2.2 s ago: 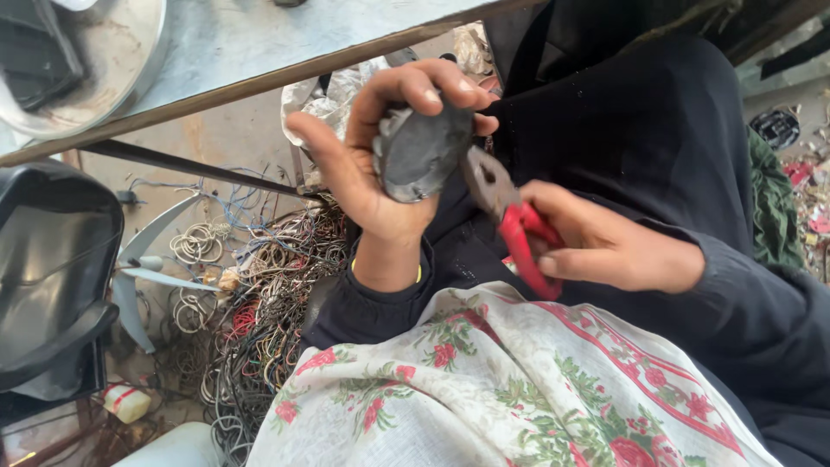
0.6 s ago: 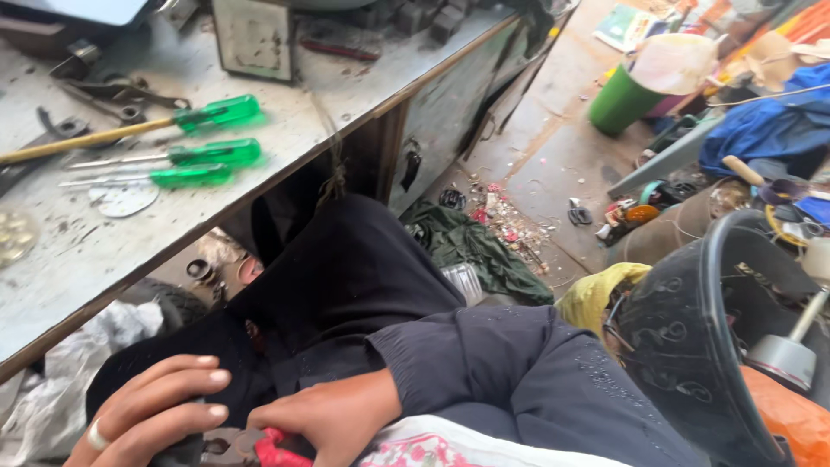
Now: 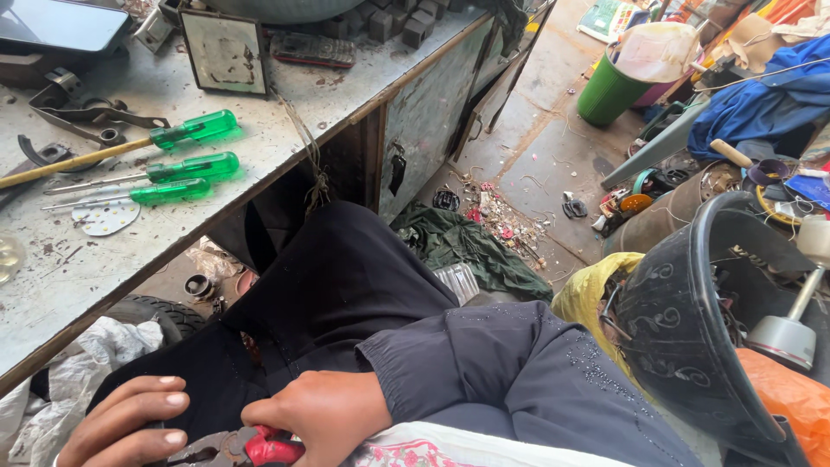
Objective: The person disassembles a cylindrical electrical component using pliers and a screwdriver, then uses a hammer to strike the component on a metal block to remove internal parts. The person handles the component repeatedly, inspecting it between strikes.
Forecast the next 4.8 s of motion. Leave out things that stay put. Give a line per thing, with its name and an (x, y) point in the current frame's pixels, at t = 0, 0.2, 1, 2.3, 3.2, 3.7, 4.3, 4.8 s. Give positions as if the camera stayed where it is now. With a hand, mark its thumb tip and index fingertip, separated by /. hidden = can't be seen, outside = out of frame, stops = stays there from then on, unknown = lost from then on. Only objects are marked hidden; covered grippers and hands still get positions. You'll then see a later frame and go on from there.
round black plastic housing: hidden hidden (80, 393) (101, 348) (83, 368) (85, 375) (128, 374) (159, 371)
red-handled pliers: (253, 449) (251, 452) (230, 425) (239, 404) (234, 418) (231, 420) (266, 414) (299, 388)
left hand: (174, 464)/(171, 429) outside/(163, 432) outside/(36, 366) outside/(92, 304) outside/(96, 315) outside/(81, 314) (0, 409)/(114, 316) (60, 396)/(189, 306)
right hand: outside/(264, 435) outside/(260, 435) (282, 457)/(230, 433) (275, 435)/(241, 412) (281, 451)/(240, 429) (277, 452)/(242, 431) (297, 447)/(252, 417) (325, 421)/(285, 395)

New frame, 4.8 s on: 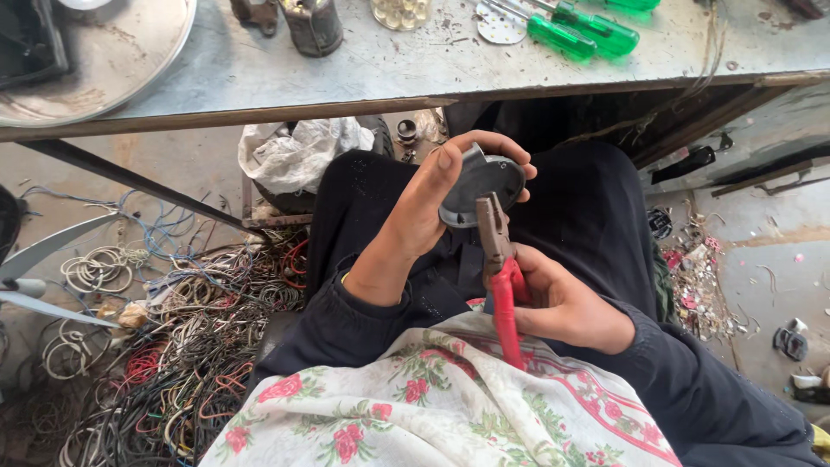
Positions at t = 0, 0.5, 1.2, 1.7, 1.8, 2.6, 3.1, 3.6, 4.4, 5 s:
round black plastic housing: (480, 185) (478, 183) (488, 221) (477, 236) (479, 237) (486, 237) (471, 196) (449, 158) (462, 87) (469, 82)
red-handled pliers: (502, 275) (511, 256) (516, 270) (520, 279) (522, 279) (542, 259) (559, 242) (560, 204) (565, 115) (496, 76)
left hand: (440, 153)/(518, 153) (476, 204)/(514, 162) (511, 269)/(518, 190) (507, 281)/(510, 202) (505, 283)/(513, 200) (514, 269)/(512, 202) (428, 164)/(487, 161) (455, 163)/(447, 129) (466, 59)/(463, 40) (467, 51)/(464, 35)
right hand: (505, 316)/(486, 270) (507, 296)/(502, 255) (488, 332)/(490, 255) (489, 321)/(502, 280) (490, 324)/(501, 281) (508, 271)/(534, 261) (522, 284)/(523, 249) (534, 262)/(541, 206) (582, 171)/(599, 100) (596, 123)/(535, 62)

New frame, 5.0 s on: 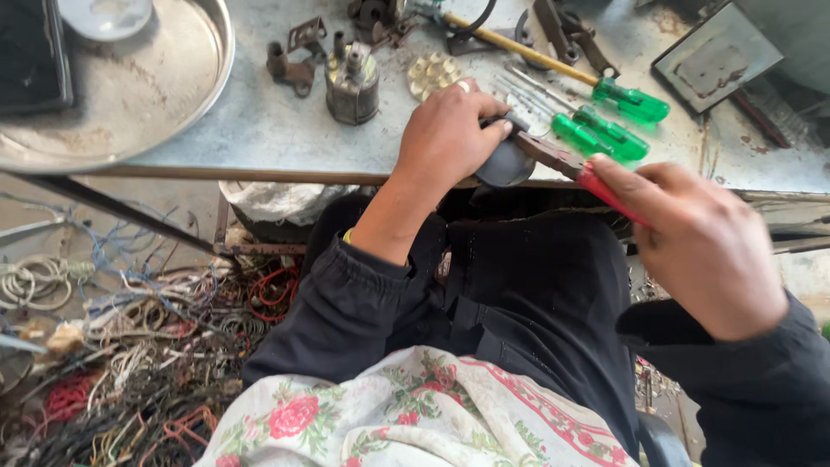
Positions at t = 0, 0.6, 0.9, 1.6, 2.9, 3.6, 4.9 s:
round black plastic housing: (503, 153) (470, 139) (428, 82) (399, 122) (432, 211) (470, 244) (543, 293)
red-handled pliers: (586, 175) (691, 156) (659, 142) (675, 157) stops
small green-handled screwdriver: (562, 126) (562, 126) (562, 126) (551, 137) (633, 267) (631, 325) (631, 346)
left hand: (507, 126)/(503, 110) (474, 113)/(458, 101) (404, 74)/(402, 63) (357, 115)/(404, 101) (400, 185)/(457, 185) (441, 209)/(478, 200) (561, 315)/(561, 261)
right hand: (647, 218)/(599, 157) (683, 206)/(685, 146) (626, 167)/(657, 121) (538, 143)/(544, 130) (592, 278)/(577, 241) (593, 336)/(573, 293) (630, 336)/(579, 308)

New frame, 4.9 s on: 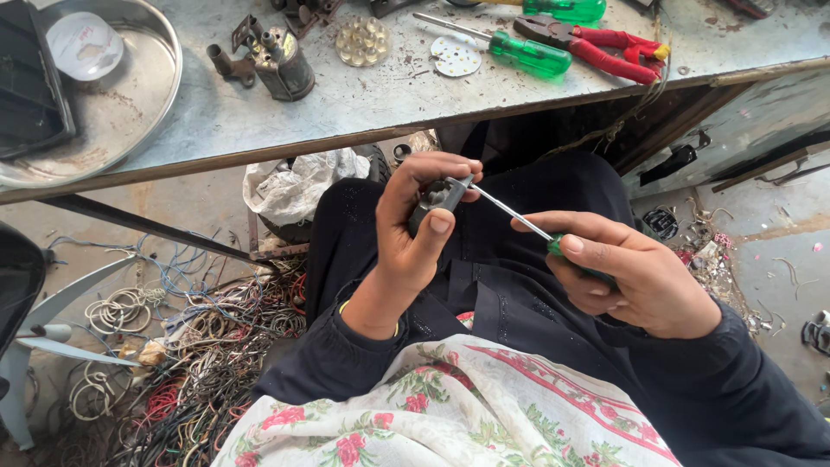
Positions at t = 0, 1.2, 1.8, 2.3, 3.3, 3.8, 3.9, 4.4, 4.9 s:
round black plastic housing: (438, 201) (447, 195) (462, 190) (502, 210) (658, 113) outside hidden hidden hidden
small green-handled screwdriver: (552, 243) (539, 228) (576, 196) (539, 257) (670, 173) outside outside (678, 51) (528, 36)
cylindrical metal component: (281, 65) (281, 65) (281, 65) (281, 65) (281, 65) (281, 65) (281, 65) (281, 65) (297, 74)
left hand: (446, 215)/(462, 170) (453, 192)/(464, 172) (414, 160)/(470, 153) (473, 178)/(505, 176) (365, 154)/(368, 136) (267, 110)/(260, 92) (243, 102)/(239, 89) (321, 61)/(231, 21) (336, 81)/(285, 34)
right hand: (573, 240)/(525, 225) (539, 243)/(523, 201) (578, 217)/(563, 180) (523, 263)/(514, 236) (659, 161)/(679, 133) outside unknown

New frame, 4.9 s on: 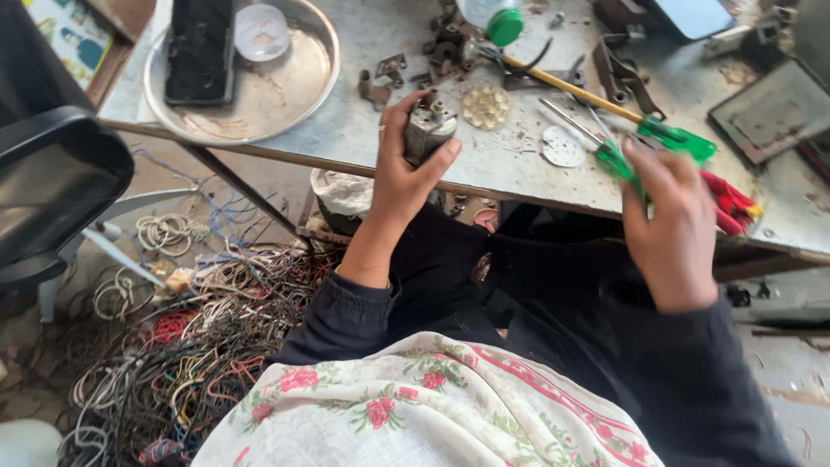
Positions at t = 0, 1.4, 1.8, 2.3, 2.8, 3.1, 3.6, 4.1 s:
small green-handled screwdriver: (622, 153) hidden hidden hidden hidden (714, 115) stops
cylindrical metal component: (429, 132) (560, 289) (557, 304) (573, 325) (546, 277) (580, 229) (737, 84) (728, 72)
left hand: (458, 148)/(432, 99) (575, 312)/(607, 261) (578, 341)/(591, 275) (567, 401)/(577, 279) (577, 325)/(557, 240) (612, 259)/(578, 201) (762, 117)/(744, 52) (748, 98)/(735, 40)
right hand: (630, 189)/(634, 159) (585, 310)/(602, 282) (587, 316)/(602, 298) (618, 317)/(622, 303) (593, 295)/(600, 272) (614, 270)/(630, 238) (723, 205)/(758, 188) (710, 195)/(741, 177)

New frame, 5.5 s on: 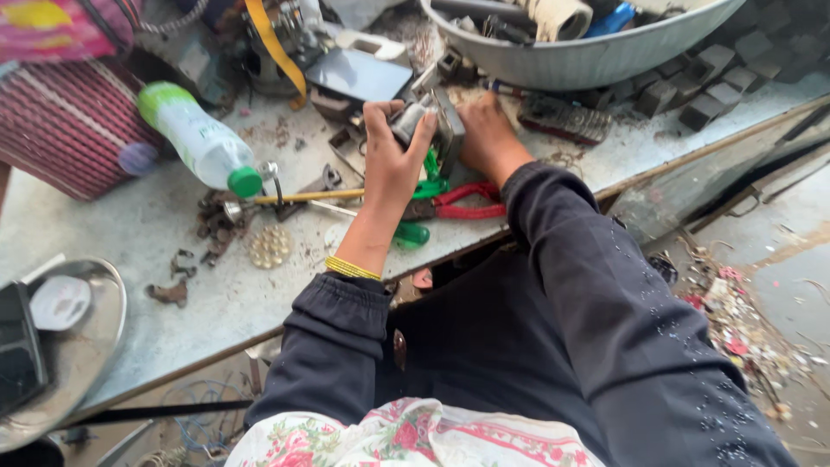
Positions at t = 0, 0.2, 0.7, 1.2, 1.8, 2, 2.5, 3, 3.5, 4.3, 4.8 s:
cylindrical metal component: (412, 125) (415, 136) (433, 154) (389, 319) (329, 378) (381, 420) (364, 446) (353, 441) (354, 406) (237, 335) (241, 287)
square dark-framed metal plate: (449, 126) (452, 126) (451, 120) (444, 124) (433, 131) stops
left hand: (430, 117)/(397, 108) (437, 134)/(399, 122) (452, 164)/(417, 136) (421, 329)/(373, 295) (361, 390)/(312, 355) (391, 443)/(341, 398) outside/(317, 454) outside/(308, 419) (367, 459)/(338, 375) (253, 333)/(233, 320) (266, 282)/(235, 273)

